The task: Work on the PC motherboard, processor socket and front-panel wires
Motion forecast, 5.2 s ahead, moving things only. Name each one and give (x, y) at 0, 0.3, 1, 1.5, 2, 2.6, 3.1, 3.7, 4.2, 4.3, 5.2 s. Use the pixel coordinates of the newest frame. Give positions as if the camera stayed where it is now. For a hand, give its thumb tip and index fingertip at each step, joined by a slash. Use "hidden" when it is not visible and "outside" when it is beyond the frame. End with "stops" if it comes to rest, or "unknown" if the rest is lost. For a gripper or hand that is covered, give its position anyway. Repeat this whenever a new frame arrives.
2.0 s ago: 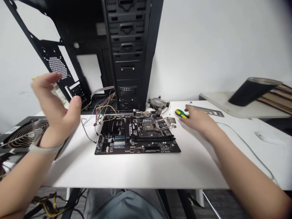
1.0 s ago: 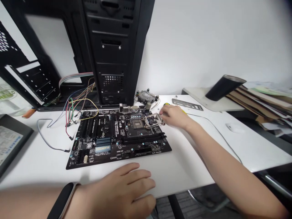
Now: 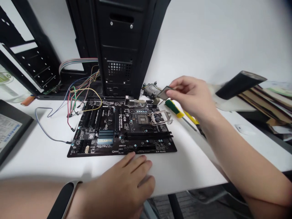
square silver processor: (165, 93) (142, 110) (145, 118) (145, 118) stops
metal socket load plate: (159, 117) (159, 117) (159, 117) (159, 117) (159, 117) (159, 117) (159, 117) (156, 114) (149, 116) (145, 116) (142, 118)
thin metal socket lever: (162, 102) hidden hidden hidden hidden hidden (161, 102) hidden hidden hidden (164, 116)
left hand: (146, 203)/(151, 181) (144, 190)/(151, 180) (146, 186)/(150, 180) (145, 187)/(150, 180) (147, 188)/(150, 180) (147, 185)/(151, 179) (142, 201)/(151, 180) (145, 187)/(150, 178) (145, 185)/(150, 179) (145, 184)/(150, 179) (147, 182)/(150, 179)
right hand: (163, 92)/(167, 90) (139, 109)/(142, 107) (143, 116)/(146, 115) (143, 116)/(146, 116) (143, 115)/(143, 115) (142, 118)/(141, 121) (166, 100)/(161, 100) (155, 117)/(150, 106) (153, 120)/(145, 114) (156, 119)/(149, 115) (169, 106)/(167, 112)

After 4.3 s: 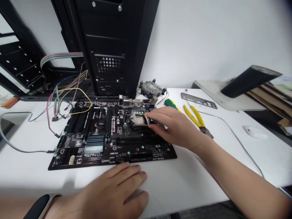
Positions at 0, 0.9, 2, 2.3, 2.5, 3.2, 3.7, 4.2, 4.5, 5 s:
thin metal socket lever: hidden (162, 119) (149, 124) (148, 123) (146, 124) (139, 128) (133, 130) stops
left hand: (138, 203)/(144, 195) (140, 201)/(143, 195) (141, 199)/(145, 195) (140, 200)/(145, 196) (140, 200)/(144, 195) (139, 209)/(144, 196) (137, 207)/(144, 198) (137, 208)/(143, 198) stops
right hand: (152, 123)/(144, 118) (168, 109)/(165, 115) (151, 129)/(145, 129) (150, 129)/(145, 126) (148, 134)/(142, 128) (138, 143)/(134, 135) (130, 147)/(131, 140) (130, 148)/(132, 143) (131, 147)/(132, 142) (131, 149)/(130, 137)

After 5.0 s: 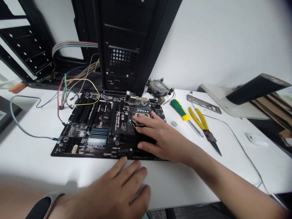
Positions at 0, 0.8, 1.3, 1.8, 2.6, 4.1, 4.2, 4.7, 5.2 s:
yellow-green cooler fan cable: (172, 97) (172, 97) (172, 97) (172, 97) (172, 97) (167, 97) (167, 96) (171, 70) (139, 88)
left hand: (142, 200)/(147, 190) (142, 198)/(146, 188) (141, 196)/(147, 188) (140, 195)/(147, 188) (140, 194)/(147, 188) (136, 139)/(136, 124) (137, 140)/(137, 125) (138, 154)/(137, 127) (139, 155)/(136, 131)
right hand: (137, 144)/(135, 132) (137, 140)/(132, 128) (140, 140)/(136, 132) (139, 141)/(136, 131) (173, 123)/(175, 126) (158, 98)/(156, 102) (161, 97)/(160, 102) (153, 71)/(160, 76) (126, 102)/(125, 103)

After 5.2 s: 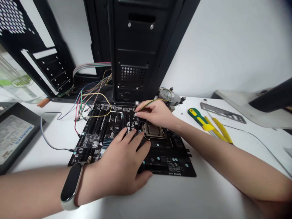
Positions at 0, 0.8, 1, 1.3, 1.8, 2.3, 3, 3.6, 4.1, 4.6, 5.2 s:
yellow-green cooler fan cable: (151, 102) (150, 107) (150, 107) (150, 108) (150, 109) (150, 107) (149, 103) (159, 105) (152, 112) stops
long thin jumper wire: (260, 141) (260, 141) (260, 141) (260, 141) (260, 141) (260, 141) (260, 141) (260, 141) (260, 140) (260, 138) (255, 91)
left hand: (153, 171)/(148, 144) (153, 170)/(148, 145) (152, 171)/(148, 146) (152, 170)/(147, 147) (152, 170)/(147, 146) (151, 170)/(147, 147) (150, 168)/(147, 145) (149, 167)/(147, 144) (149, 167)/(150, 144) (150, 168)/(154, 150) (155, 178)/(162, 151)
right hand: (137, 113)/(136, 115) (137, 116)/(135, 119) (136, 116)/(134, 118) (136, 117)/(134, 119) (137, 117)/(132, 120) (136, 118)/(132, 122) (142, 115)/(137, 110) (171, 93)/(171, 94) (216, 106)/(212, 107) (204, 110)/(206, 113) (263, 91)/(258, 101)

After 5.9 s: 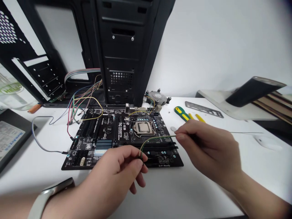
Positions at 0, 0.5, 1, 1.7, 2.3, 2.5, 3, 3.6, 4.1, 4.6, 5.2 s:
long thin jumper wire: (176, 135) (195, 145) (200, 162) (208, 176) (211, 179) (212, 180) (215, 183) (218, 183) (218, 178) stops
left hand: (143, 162)/(145, 167) (148, 164)/(146, 166) (147, 170)/(149, 179) (148, 187)/(146, 183) (148, 185)/(140, 188) (150, 187)/(141, 190) (151, 192)/(142, 197) (153, 195)/(142, 204) (157, 178)/(150, 193) (158, 184)/(148, 192) (157, 184)/(149, 194)
right hand: (177, 132)/(180, 141) (162, 184)/(163, 189) (143, 179)/(144, 163) (144, 175)/(144, 181) (145, 172)/(145, 177) (143, 179)/(143, 184) (144, 184)/(144, 186) (145, 187)/(150, 197) (146, 175)/(155, 183) (146, 178)/(154, 184) (147, 178)/(151, 187)

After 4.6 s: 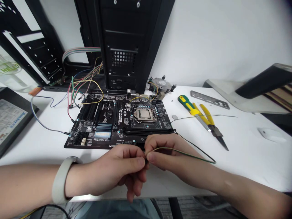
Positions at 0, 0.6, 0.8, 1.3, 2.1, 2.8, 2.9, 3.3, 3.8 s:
long thin jumper wire: (214, 160) (214, 161) (213, 161) (235, 177) (186, 176) (173, 170) (173, 171) (171, 174) (167, 174)
left hand: (153, 160)/(144, 169) (153, 160)/(144, 170) (151, 161)/(143, 171) (162, 174)/(144, 182) (144, 212)/(149, 194) (141, 193)/(150, 179) stops
right hand: (142, 157)/(150, 162) (143, 156)/(147, 165) (143, 155)/(147, 165) (150, 169)/(148, 178) (120, 139)/(120, 149) (118, 140)/(118, 147) (118, 140)/(118, 148) (117, 141)/(117, 149) (116, 143)/(115, 152)

